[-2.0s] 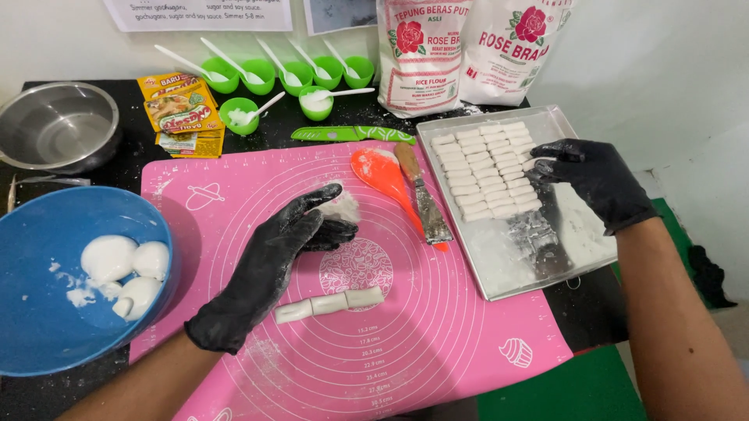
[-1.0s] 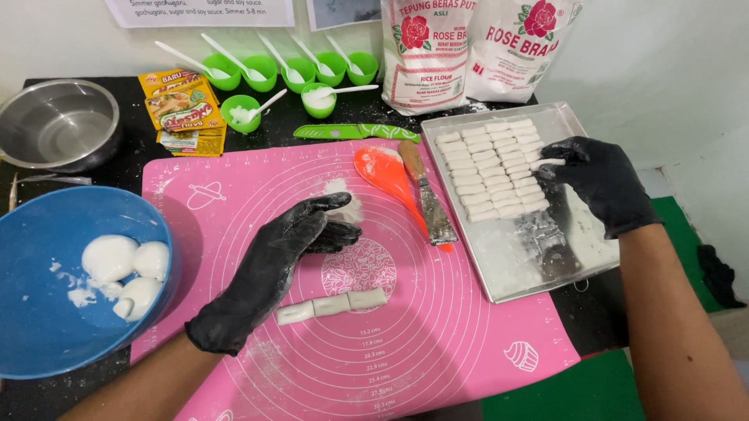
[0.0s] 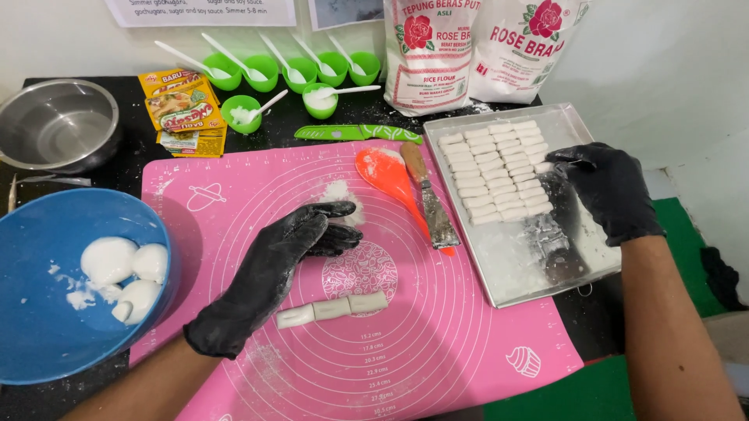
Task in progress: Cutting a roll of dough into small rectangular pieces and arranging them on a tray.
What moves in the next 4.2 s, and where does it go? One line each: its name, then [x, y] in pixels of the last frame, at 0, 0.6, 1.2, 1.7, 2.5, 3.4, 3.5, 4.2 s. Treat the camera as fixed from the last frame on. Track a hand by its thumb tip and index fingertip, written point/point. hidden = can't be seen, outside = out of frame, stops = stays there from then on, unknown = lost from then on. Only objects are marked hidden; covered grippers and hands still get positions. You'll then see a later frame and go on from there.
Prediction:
metal scraper with wooden handle: [427, 193] [427, 193] [427, 193] [427, 193] [427, 193] [407, 170] [369, 194] [363, 224]
left hand: [318, 219]/[350, 209] [323, 220]/[352, 210] [319, 218]/[353, 213] [323, 221]/[352, 211] [319, 224]/[351, 212] [341, 238]/[345, 216] [340, 230]/[339, 205] [347, 233]/[341, 214]
right hand: [560, 166]/[551, 155] [572, 169]/[559, 150] [567, 175]/[560, 152] [567, 171]/[561, 153] [554, 156]/[551, 141] [414, 183]/[406, 141] [381, 202]/[374, 169] [365, 240]/[365, 199]

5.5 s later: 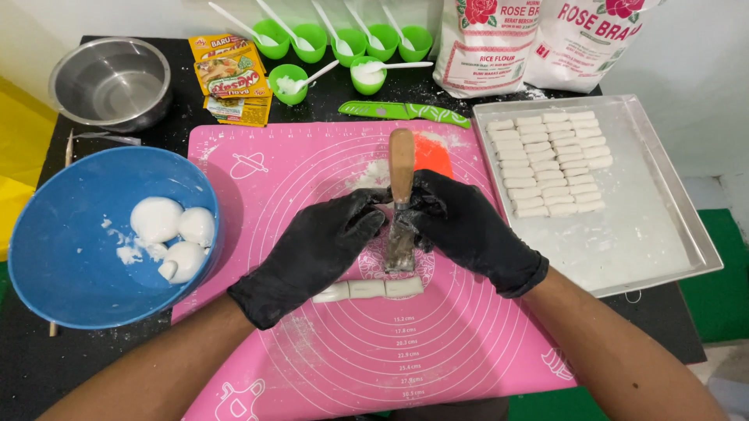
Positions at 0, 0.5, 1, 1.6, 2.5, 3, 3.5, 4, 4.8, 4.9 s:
metal scraper with wooden handle: [401, 205] [402, 210] [404, 211] [403, 213] [398, 224] [396, 238] [399, 286] [431, 177] [443, 182] [441, 189]
small white dough piece: [404, 287] [404, 287] [404, 287] [405, 290] [406, 300] [410, 314] [439, 349] [409, 265] [399, 230] [399, 230]
left hand: [391, 214]/[385, 196] [396, 213]/[383, 190] [397, 215]/[383, 185] [397, 216]/[384, 190] [391, 217]/[384, 193] [383, 217]/[380, 191] [380, 222]/[381, 184] [399, 223]/[412, 239] [390, 204]/[414, 240] [387, 202]/[409, 230]
right hand: [400, 222]/[400, 179] [407, 227]/[407, 184] [406, 228]/[402, 182] [402, 229]/[399, 180] [399, 243]/[393, 200] [397, 258]/[383, 210] [409, 301]/[391, 277] [434, 189]/[422, 163] [431, 196]/[452, 161] [432, 202]/[450, 167]

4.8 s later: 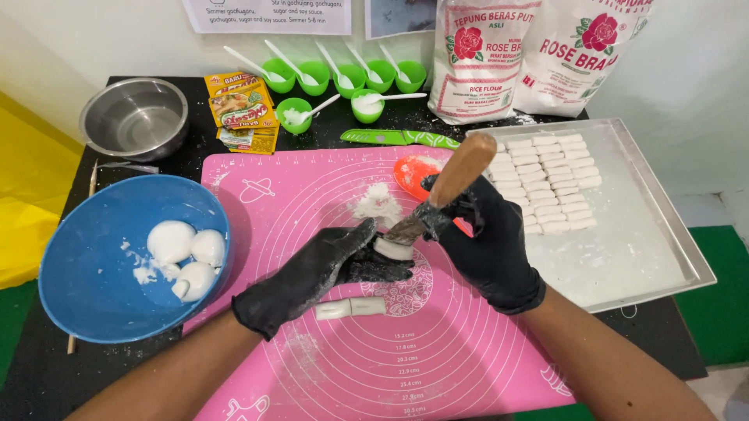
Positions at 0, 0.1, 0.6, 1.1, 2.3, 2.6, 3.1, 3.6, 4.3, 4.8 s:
metal scraper with wooden handle: [434, 205] [433, 211] [416, 246] [454, 177] [464, 173] stops
small white dough piece: [393, 249] [393, 250] [386, 242] [390, 240] [385, 215] [390, 216] [393, 223] [400, 228] [402, 231] [403, 236]
left hand: [385, 226]/[409, 259] [382, 224]/[403, 250] [375, 224]/[396, 244] [372, 222]/[403, 246] [362, 214]/[394, 211] [368, 218]/[400, 216] [364, 218]/[400, 222] [363, 221]/[396, 221] [306, 261]/[330, 258] [316, 274]/[338, 269]
right hand: [425, 217]/[443, 185] [426, 223]/[442, 191] [412, 246]/[420, 227] [442, 185]/[451, 160] [398, 228]/[400, 195] [399, 226]/[404, 201] [385, 239]/[392, 206] [388, 244]/[390, 214] stops

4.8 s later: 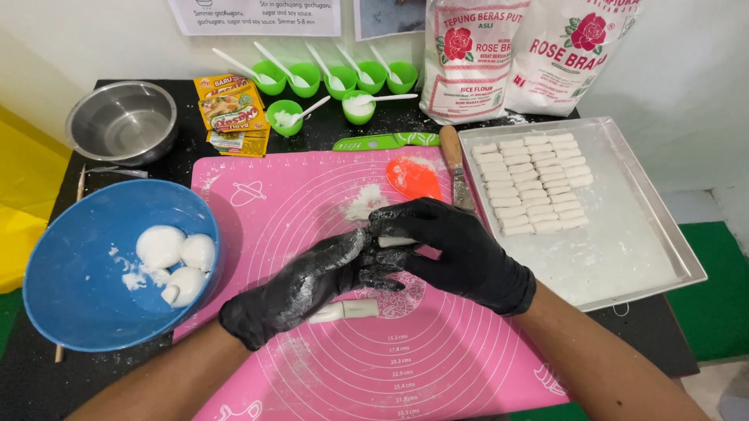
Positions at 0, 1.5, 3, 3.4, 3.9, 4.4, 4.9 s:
small white dough piece: [397, 241] [389, 231] [372, 215] [367, 210] [361, 206] [374, 215] [375, 221]
left hand: [310, 279]/[333, 274] [321, 263]/[342, 257] [334, 216]/[370, 204] [331, 207]/[372, 197] [329, 216]/[364, 193] [336, 221]/[371, 200] [351, 219]/[393, 212]
right hand: [383, 255]/[382, 225] [382, 259]/[379, 219] [387, 236]/[390, 186] [389, 235]/[391, 186] [388, 232]/[391, 191] [389, 228]/[394, 185] [379, 240]/[376, 205]

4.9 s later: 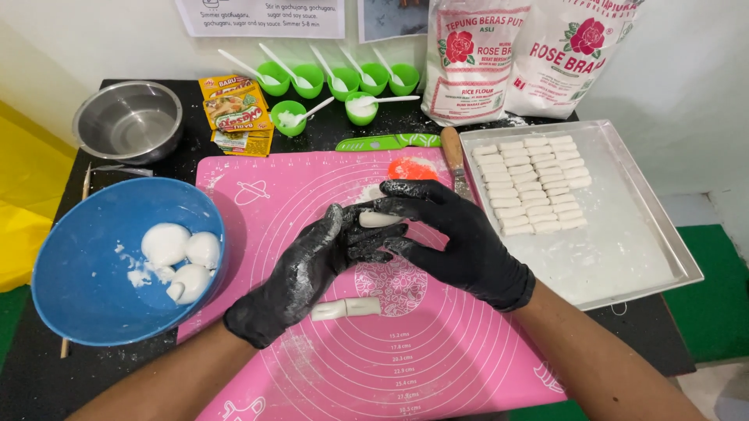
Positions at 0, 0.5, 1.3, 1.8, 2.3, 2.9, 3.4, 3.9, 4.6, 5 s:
small white dough piece: [380, 219] [389, 225] [392, 228] [390, 223] [393, 229] [396, 236] [397, 236] [394, 240] [397, 238] [536, 159]
left hand: [357, 216]/[397, 210] [347, 222]/[379, 219] [309, 281]/[329, 272] [324, 297]/[339, 284] [330, 301]/[342, 285] [331, 292]/[339, 273] [331, 282]/[337, 262] [360, 234]/[363, 201] [361, 235]/[362, 199] [359, 241]/[369, 198]
right hand: [384, 237]/[382, 203] [388, 248]/[382, 201] [390, 243]/[381, 205] [392, 235]/[386, 201] [390, 245]/[389, 215] [383, 253]/[381, 222] [389, 252]/[385, 222] [383, 260]/[379, 230] [384, 254]/[381, 227] [522, 172]/[519, 142]

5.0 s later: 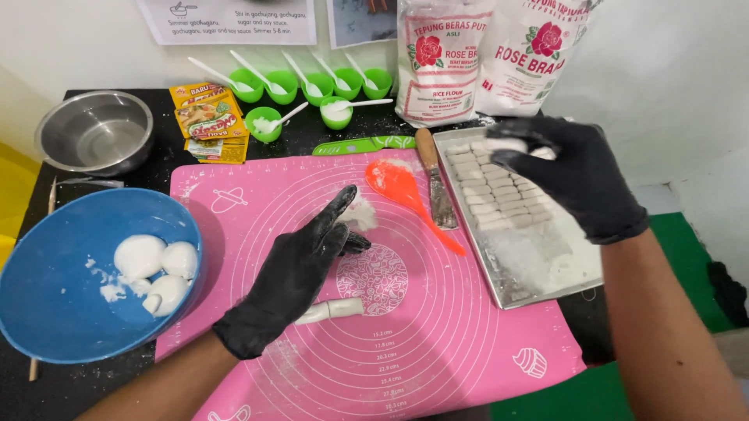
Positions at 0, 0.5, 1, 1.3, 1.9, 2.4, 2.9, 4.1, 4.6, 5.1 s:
small white dough piece: [506, 145] [564, 175] [556, 186] [555, 187] [556, 189] [552, 188] stops
left hand: [342, 230]/[351, 189] [337, 233]/[354, 200] [337, 230]/[360, 212] [338, 232]/[361, 214] stops
right hand: [493, 157]/[489, 130] [562, 186]/[560, 166] [557, 196]/[549, 176] [554, 197]/[547, 176] [563, 200]/[553, 182] [553, 204]/[549, 173] [564, 203]/[550, 183] [570, 195]/[551, 183] [578, 192]/[563, 173] [555, 198]/[554, 180]

